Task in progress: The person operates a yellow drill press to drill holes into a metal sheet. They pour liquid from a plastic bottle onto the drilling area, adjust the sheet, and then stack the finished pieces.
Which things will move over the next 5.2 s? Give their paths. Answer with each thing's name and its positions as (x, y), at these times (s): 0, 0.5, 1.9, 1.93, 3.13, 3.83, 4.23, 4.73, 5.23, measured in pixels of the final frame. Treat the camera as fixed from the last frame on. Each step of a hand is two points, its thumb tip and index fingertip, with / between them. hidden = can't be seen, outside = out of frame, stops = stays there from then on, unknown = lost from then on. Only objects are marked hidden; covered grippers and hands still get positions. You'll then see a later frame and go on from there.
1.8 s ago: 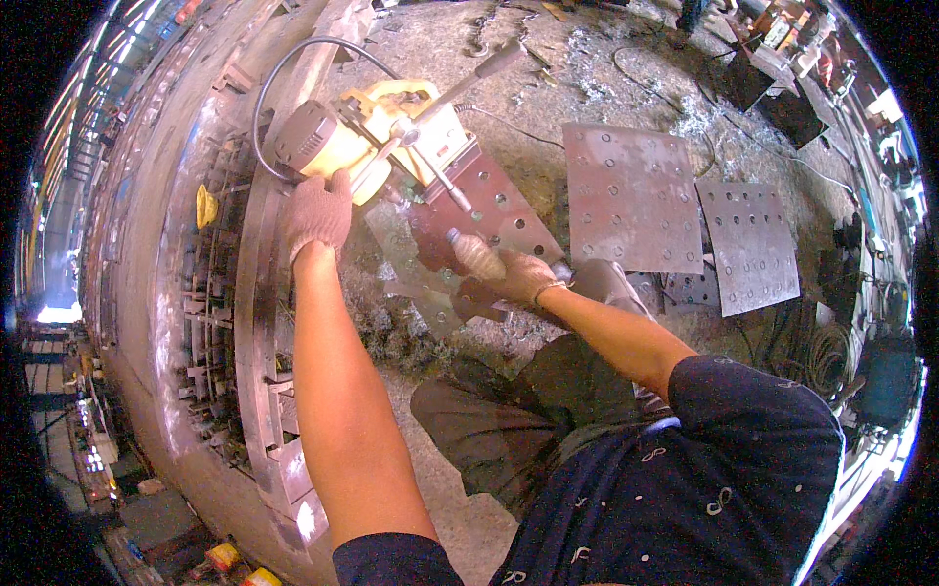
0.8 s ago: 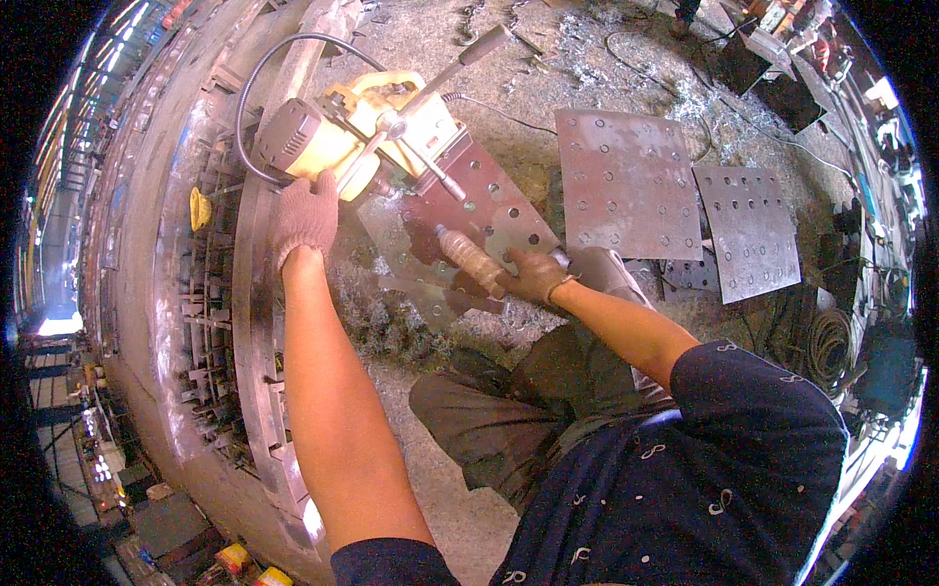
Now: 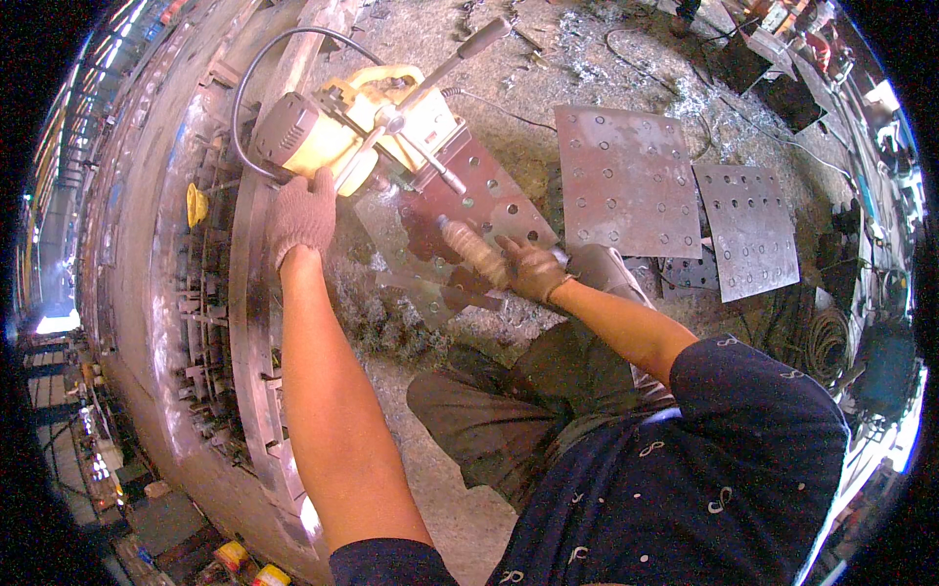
yellow magnetic drill press: (354, 127) (357, 115) (354, 123) (354, 125) (355, 122) (351, 127) (358, 118) (336, 143) (357, 122)
clear plastic bottle with blue cap: (475, 252) (481, 224) (486, 249) (486, 249) (485, 243) hidden hidden (495, 253) (495, 253)
flat metal strip: hidden (414, 286) (414, 286) (414, 286) (414, 286) (414, 286) (415, 293) (416, 297) (437, 287)
left hand: (323, 169)/(310, 192) (327, 165)/(313, 187) (329, 172)/(314, 194) (329, 172)/(314, 194) (332, 168)/(314, 193) (331, 175)/(319, 195) (305, 196)/(325, 188) (448, 305)/(453, 317) (490, 290)/(492, 303)
right hand: (494, 278)/(501, 240) (488, 259)/(506, 228) (502, 273)/(510, 252) (502, 273)/(510, 252) (505, 275)/(513, 247) (440, 235)/(448, 191) (310, 236)/(292, 219) (329, 112)/(325, 91) (475, 82)/(479, 63)

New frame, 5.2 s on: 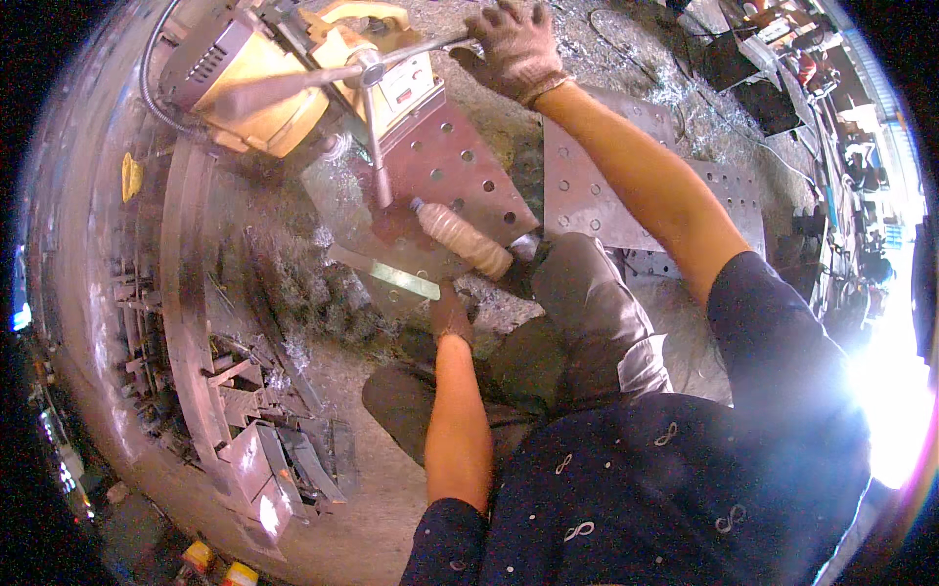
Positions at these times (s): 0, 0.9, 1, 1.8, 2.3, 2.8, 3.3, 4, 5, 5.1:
yellow magnetic drill press: (311, 79) (301, 90) (293, 95) (300, 88) (297, 91) (302, 87) (297, 90) stops
flat metal strip: (389, 274) (363, 207) (348, 212) (336, 219) (345, 217) (346, 204) (347, 206) (362, 213) (390, 188) (365, 208)
left hand: (451, 279)/(451, 292) (380, 232)/(389, 235) (369, 238)/(377, 241) (355, 235)/(367, 236) (377, 241)/(387, 240) (372, 225)/(381, 226) (373, 222)/(381, 224) (375, 215)/(388, 216) (393, 207)/(405, 208) (381, 217)/(393, 214)
right hand: (466, 40)/(474, 19) (432, 132)/(418, 81) (420, 132)/(410, 86) (428, 129)/(417, 81) (423, 128)/(414, 84) (436, 129)/(416, 78) (432, 130)/(413, 80) (425, 131)/(414, 85) stops

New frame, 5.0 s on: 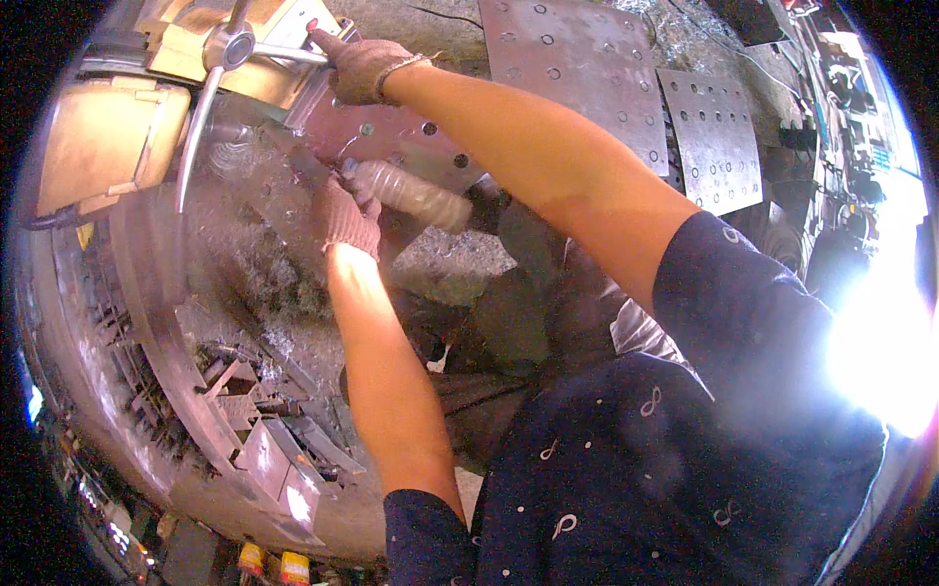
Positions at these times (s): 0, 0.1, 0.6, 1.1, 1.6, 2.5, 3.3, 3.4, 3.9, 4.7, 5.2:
flat metal strip: (305, 164) (282, 197) (271, 200) (285, 202) (280, 183) (273, 193) (280, 193) (260, 204) (263, 205) (254, 207) (280, 183)
left hand: (324, 177)/(339, 174) (314, 191)/(327, 184) (310, 192)/(323, 190) (316, 191)/(330, 190) (307, 194)/(321, 188) (303, 200)/(314, 200) (304, 199)/(317, 204) (312, 192)/(324, 198) (312, 197)/(322, 204) (303, 199)/(313, 202) (311, 200)/(323, 205)
right hand: (339, 84)/(318, 36) (337, 84)/(315, 37) (335, 83)/(315, 38) (338, 85)/(313, 59) (342, 85)/(309, 54) (336, 87)/(298, 60) (329, 87)/(291, 61) stops

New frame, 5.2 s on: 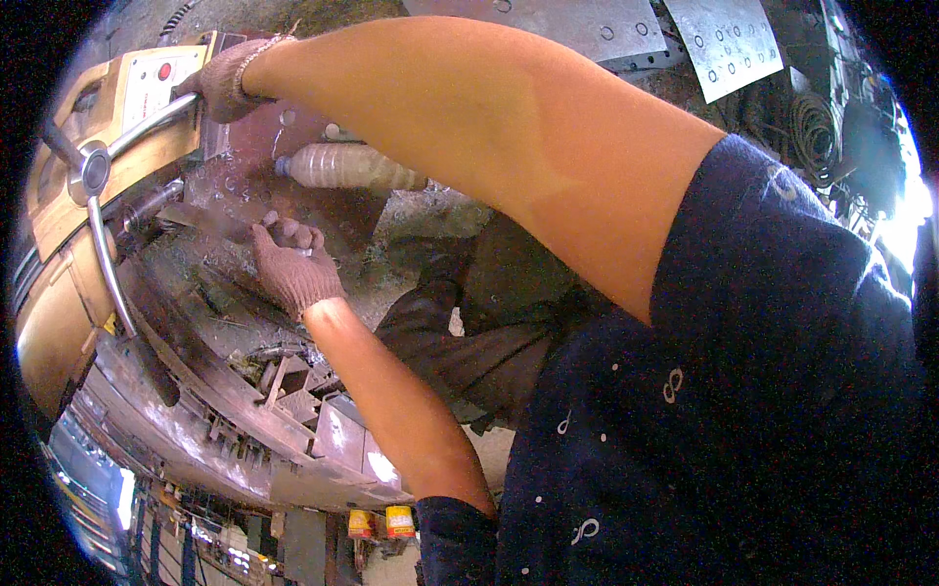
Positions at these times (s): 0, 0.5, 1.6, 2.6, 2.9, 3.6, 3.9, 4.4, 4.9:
flat metal strip: (220, 224) (223, 224) (223, 222) (220, 223) (222, 222) (231, 250) (235, 246) (236, 243) (245, 219)
left hand: (258, 222)/(272, 220) (255, 225)/(273, 216) (262, 213)/(276, 215) (259, 216)/(274, 214) (259, 219)/(277, 211) (269, 249)/(287, 239) (274, 244)/(291, 234) (279, 240)/(295, 233) (274, 227)/(288, 229)

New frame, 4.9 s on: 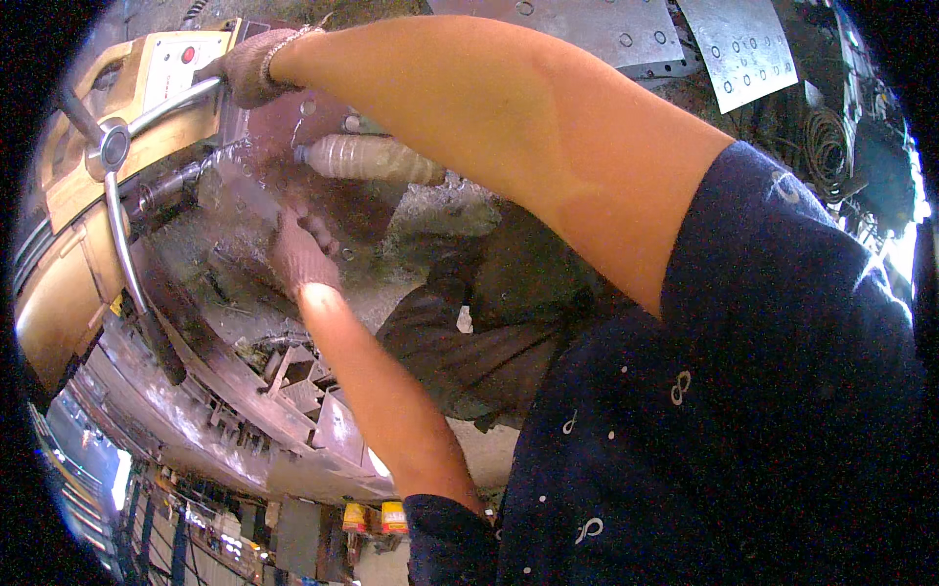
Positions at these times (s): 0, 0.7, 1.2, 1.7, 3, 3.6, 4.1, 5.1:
yellow magnetic drill press: (94, 198) (98, 200) (95, 197) (102, 191) (116, 168) (96, 195) (103, 193) (107, 241)
flat metal strip: (260, 202) (266, 284) (300, 189) (297, 187) (310, 217) stops
left hand: (289, 211)/(302, 214) (319, 281)/(309, 289) (336, 235)/(331, 240) (349, 217)/(346, 226) (292, 276)/(282, 271) unknown
right hand: (239, 92)/(193, 90) (237, 90)/(193, 89) (244, 87)/(198, 86) (246, 92)/(210, 84) (247, 79)/(226, 72) outside outside (214, 64)/(209, 54)

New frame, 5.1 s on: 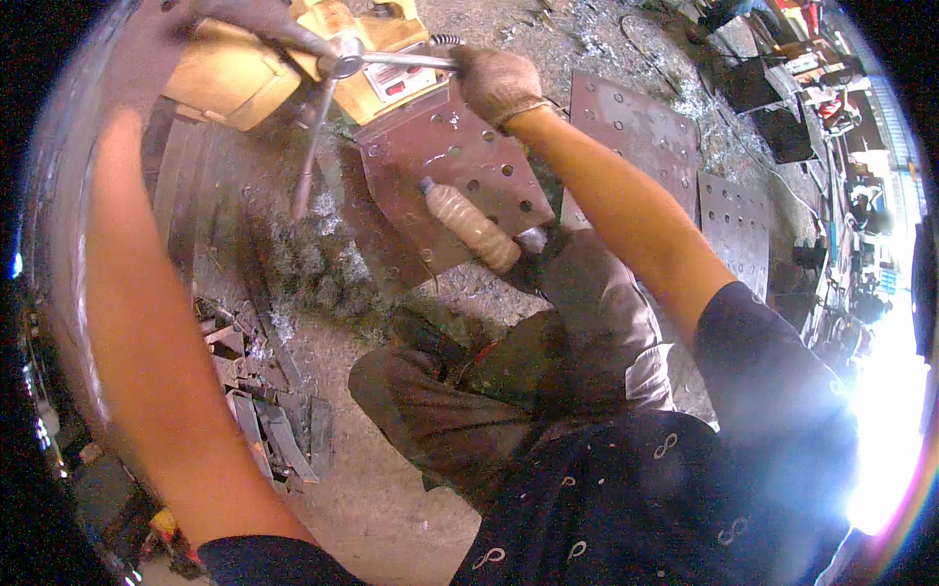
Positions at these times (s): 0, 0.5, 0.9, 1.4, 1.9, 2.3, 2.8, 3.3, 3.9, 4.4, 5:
yellow magnetic drill press: (301, 62) (296, 69) (287, 70) (301, 71) (289, 81) (296, 80) (305, 72) (309, 73) (305, 79) (299, 80) (293, 58)
clear plastic bottle with blue cap: (471, 224) (471, 224) (471, 224) (471, 224) (471, 224) (471, 224) (471, 224) (471, 224) (471, 224) (471, 224) (453, 212)
left hand: (207, 13)/outside (211, 6)/(189, 2) outside (228, 28)/(204, 9) (204, 6)/outside (244, 14)/outside (247, 5)/outside (243, 9)/outside (240, 19)/outside (209, 69)/(207, 26) (197, 76)/(166, 94)
right hand: (460, 68)/(457, 58) (464, 41)/(466, 39) (371, 125)/(407, 73) (459, 55)/(455, 39) (464, 43)/(453, 23) (479, 35)/(475, 23) (488, 27)/(483, 3) (442, 1)/(428, 12) (435, 9)/(412, 15) (429, 13)/(417, 14) (449, 240)/(481, 180)

